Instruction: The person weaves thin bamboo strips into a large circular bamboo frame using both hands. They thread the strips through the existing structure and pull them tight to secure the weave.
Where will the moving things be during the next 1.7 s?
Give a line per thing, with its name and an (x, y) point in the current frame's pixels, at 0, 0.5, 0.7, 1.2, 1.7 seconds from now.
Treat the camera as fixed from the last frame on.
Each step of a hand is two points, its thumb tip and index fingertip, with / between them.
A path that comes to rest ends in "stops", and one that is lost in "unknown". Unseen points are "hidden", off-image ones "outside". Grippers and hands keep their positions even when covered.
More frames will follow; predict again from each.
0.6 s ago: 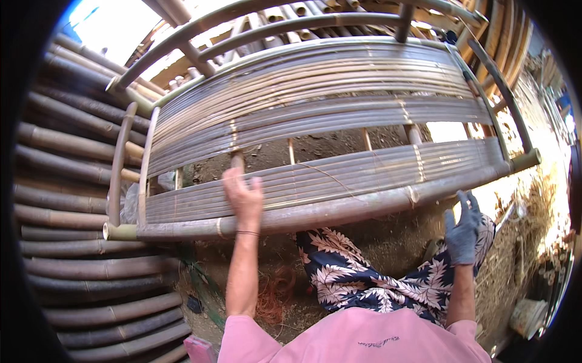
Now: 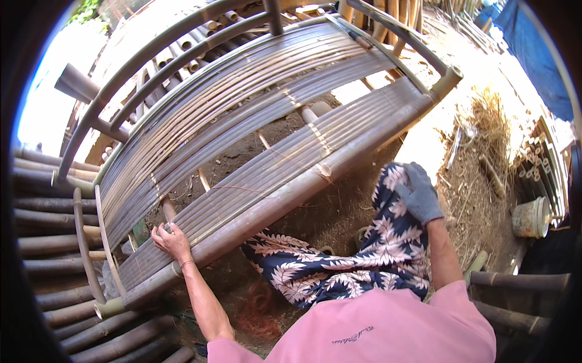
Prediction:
left hand: (171, 224)/(160, 224) (206, 235)/(192, 234) (205, 240)/(190, 237) (180, 276)/(170, 279) (149, 274)/(145, 276)
right hand: (403, 182)/(411, 163) (366, 132)/(366, 113) (301, 148)/(296, 129) (302, 147)/(295, 131) (303, 135)/(296, 122)

